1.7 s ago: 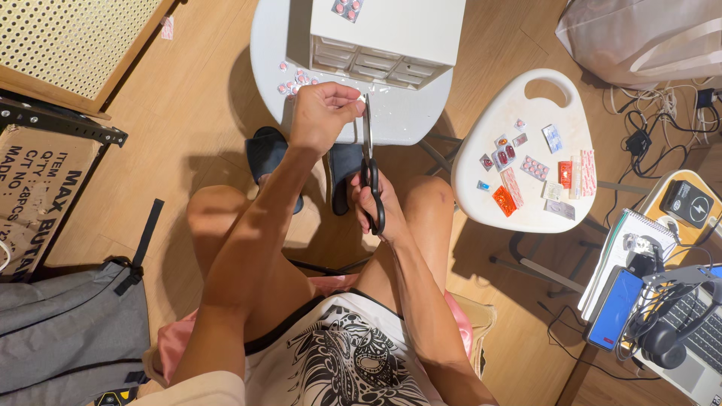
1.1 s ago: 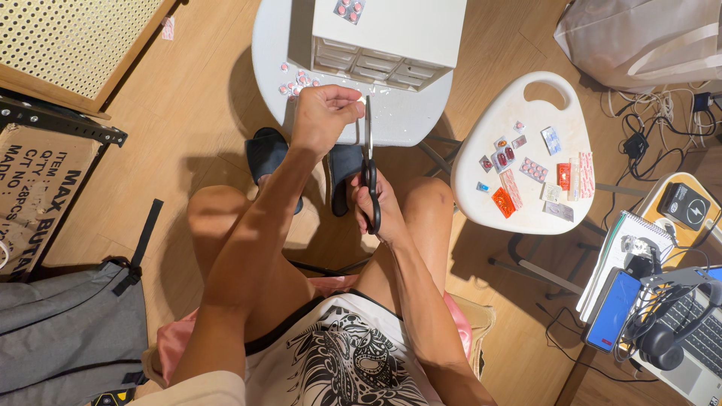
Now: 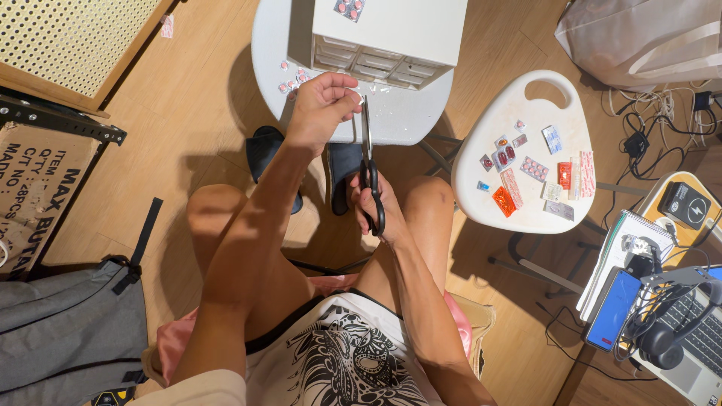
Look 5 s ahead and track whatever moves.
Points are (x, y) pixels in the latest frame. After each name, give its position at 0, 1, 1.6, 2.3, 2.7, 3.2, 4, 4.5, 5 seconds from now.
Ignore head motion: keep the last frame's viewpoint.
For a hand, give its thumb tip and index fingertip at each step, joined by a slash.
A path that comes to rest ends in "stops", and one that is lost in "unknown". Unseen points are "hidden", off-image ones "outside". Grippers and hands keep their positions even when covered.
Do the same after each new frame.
black-handled scissors: (369, 167) (369, 167) (370, 167) (373, 168) (383, 164) (378, 188) (374, 162) (374, 165) (379, 181)
single pink pill blister piece: (361, 100) (360, 98) (339, 91) hidden hidden hidden hidden hidden hidden
small blister pack of pink pills: (350, 9) (350, 9) (350, 9) (350, 9) (350, 9) (350, 9) (350, 9) (350, 9) (363, 15)
left hand: (358, 98)/(357, 86) (358, 98)/(357, 92) (339, 88)/(339, 77) (295, 62)/(296, 52) (307, 77)/(302, 53) (310, 105)/(313, 78) (509, 134)/(517, 119) (519, 112)/(523, 109) (363, 7)/outside
right hand: (368, 191)/(355, 185) (365, 190)/(356, 185) (367, 188)/(356, 186) (372, 191)/(359, 185) (373, 188)/(366, 179) (359, 203)/(362, 201) (359, 202)/(358, 190) (361, 206)/(363, 199) (359, 203)/(364, 197)

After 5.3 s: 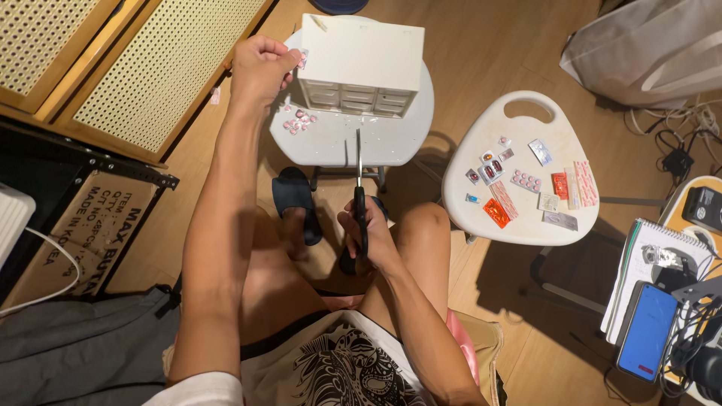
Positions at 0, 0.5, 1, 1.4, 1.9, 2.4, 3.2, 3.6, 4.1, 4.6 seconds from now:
black-handled scissors: (359, 194) (352, 185) (345, 184) (340, 182) (339, 183) (336, 183) (339, 181) (338, 182) (340, 175) (341, 173)
small blister pack of pink pills: (300, 59) (308, 126) (314, 122) (319, 118) (320, 122) (317, 126) (322, 127) (324, 130) (329, 132) (334, 131)
left hand: (300, 51)/(289, 50) (310, 130)/(309, 114) (311, 125)/(319, 122) (313, 125)/(316, 118) (310, 119)/(316, 117) (309, 116)/(315, 111) (315, 118)/(319, 113) (318, 120)/(323, 116) (323, 122)/(329, 121) (329, 121)/(335, 119)
right hand: (340, 215)/(348, 212) (334, 207)/(339, 204) (331, 204)/(335, 200) (325, 205)/(331, 200) (324, 206)/(332, 202) (323, 207)/(331, 202) (324, 206)/(332, 202) (326, 204)/(334, 203) (330, 195)/(335, 197) (329, 191)/(336, 195)

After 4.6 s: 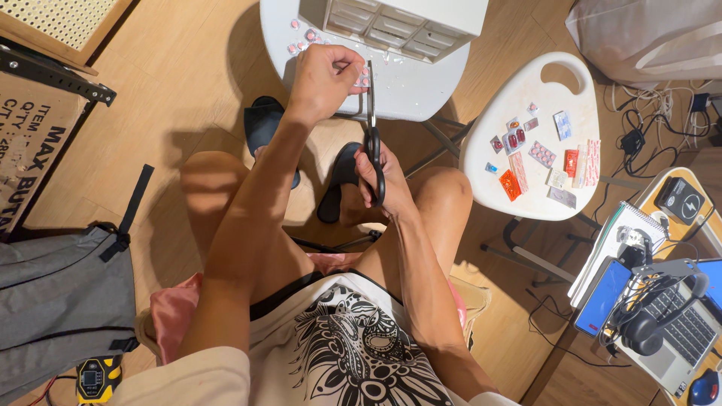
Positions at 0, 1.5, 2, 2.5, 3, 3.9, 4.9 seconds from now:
black-handled scissors: (372, 134) (373, 138) (373, 136) (374, 138) (374, 137) (375, 133) (386, 115)
small blister pack of pink pills: (362, 78) (367, 64) (368, 66) (368, 68) (369, 68) (372, 72) (383, 35)
left hand: (359, 64)/(364, 63) (360, 62)/(362, 54) (359, 63)/(362, 56) (361, 64)/(363, 57) (363, 66)/(364, 57) (365, 67)/(367, 62) (374, 35)/(378, 25)
right hand: (361, 155)/(358, 157) (360, 167)/(360, 159) (361, 166)/(360, 159) (362, 166)/(360, 160) (364, 166)/(361, 161) (366, 160)/(362, 155) (372, 158)/(375, 145)

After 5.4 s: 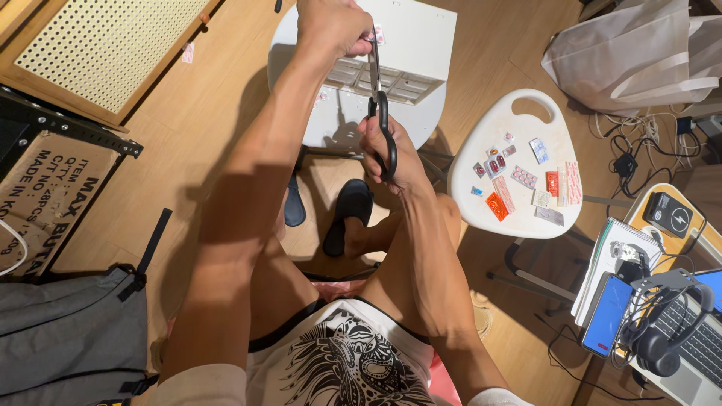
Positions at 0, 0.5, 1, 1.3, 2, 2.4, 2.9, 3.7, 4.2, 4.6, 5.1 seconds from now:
black-handled scissors: (378, 104) (398, 138) (372, 165) (371, 161) (367, 158) (367, 159) (368, 158) (370, 159) (369, 159) (363, 165) (362, 165)
small blister pack of pink pills: (373, 36) (349, 59) (356, 102) (358, 103) (357, 102) (357, 104) (357, 101) (361, 104) (358, 105) (355, 98) (354, 104)
left hand: (366, 23)/(365, 23) (343, 50)/(344, 45) (351, 101)/(354, 91) (350, 101)/(356, 92) (349, 100)/(355, 89) (350, 100)/(353, 91) (354, 104)/(352, 96) (358, 109)/(359, 101) (355, 109)/(356, 100) (347, 101)/(349, 90) (349, 104)/(351, 99)
right hand: (373, 118)/(362, 129) (389, 170)/(377, 162) (369, 194)/(360, 185) (372, 191)/(357, 181) (370, 187)/(357, 182) (366, 183)/(356, 182) (370, 183)/(355, 181) (371, 184)/(356, 180) (370, 181)/(357, 182) (362, 192)/(354, 188) (359, 190)/(353, 186)

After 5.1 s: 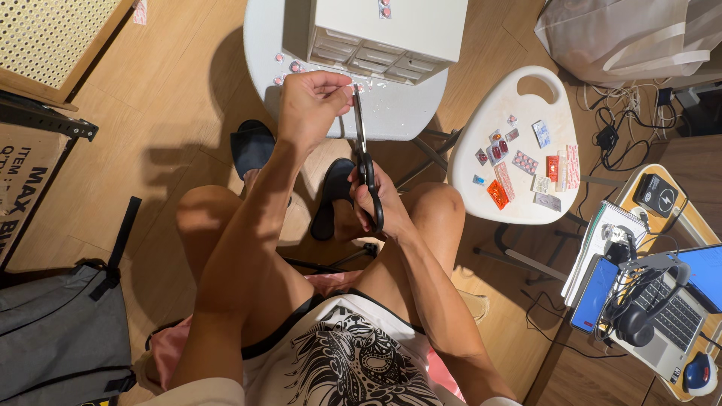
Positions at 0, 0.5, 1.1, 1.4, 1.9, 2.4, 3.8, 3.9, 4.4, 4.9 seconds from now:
black-handled scissors: (364, 159) (363, 160) (362, 158) (359, 156) (362, 158) (381, 151) (380, 148) (378, 149) (381, 154) (381, 158)
small blister pack of pink pills: (355, 89) (354, 91) (346, 101) (344, 99) (341, 96) (337, 92) hidden hidden hidden hidden
left hand: (349, 88)/(350, 82) (350, 91)/(350, 83) (348, 98)/(349, 94) (333, 92)/(333, 88) (340, 90)/(340, 85) (296, 76)/(296, 64) (337, 79)/(341, 69) (340, 73)/(330, 75) (332, 87)/(336, 80) (345, 82)/(344, 85)
right hand: (364, 190)/(353, 180) (363, 191)/(354, 182) (360, 185)/(353, 182) (358, 183)/(351, 181) (366, 188)/(351, 181) (378, 179)/(362, 173) (366, 180)/(368, 178) (366, 185)/(366, 174) (381, 182)/(364, 178) (375, 187)/(365, 180)

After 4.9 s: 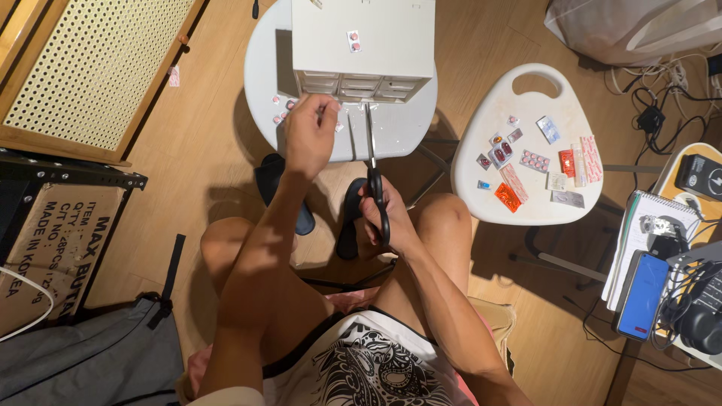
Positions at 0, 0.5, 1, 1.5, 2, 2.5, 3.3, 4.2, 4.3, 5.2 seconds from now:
left hand: (333, 106)/(334, 109) (338, 110)/(345, 117) (340, 113)/(347, 118) (341, 113)/(348, 118) (345, 112)/(350, 116) (336, 106)/(338, 110) (344, 131)/(347, 120) (348, 110)/(351, 96) (347, 112)/(347, 96) (344, 110)/(352, 102)

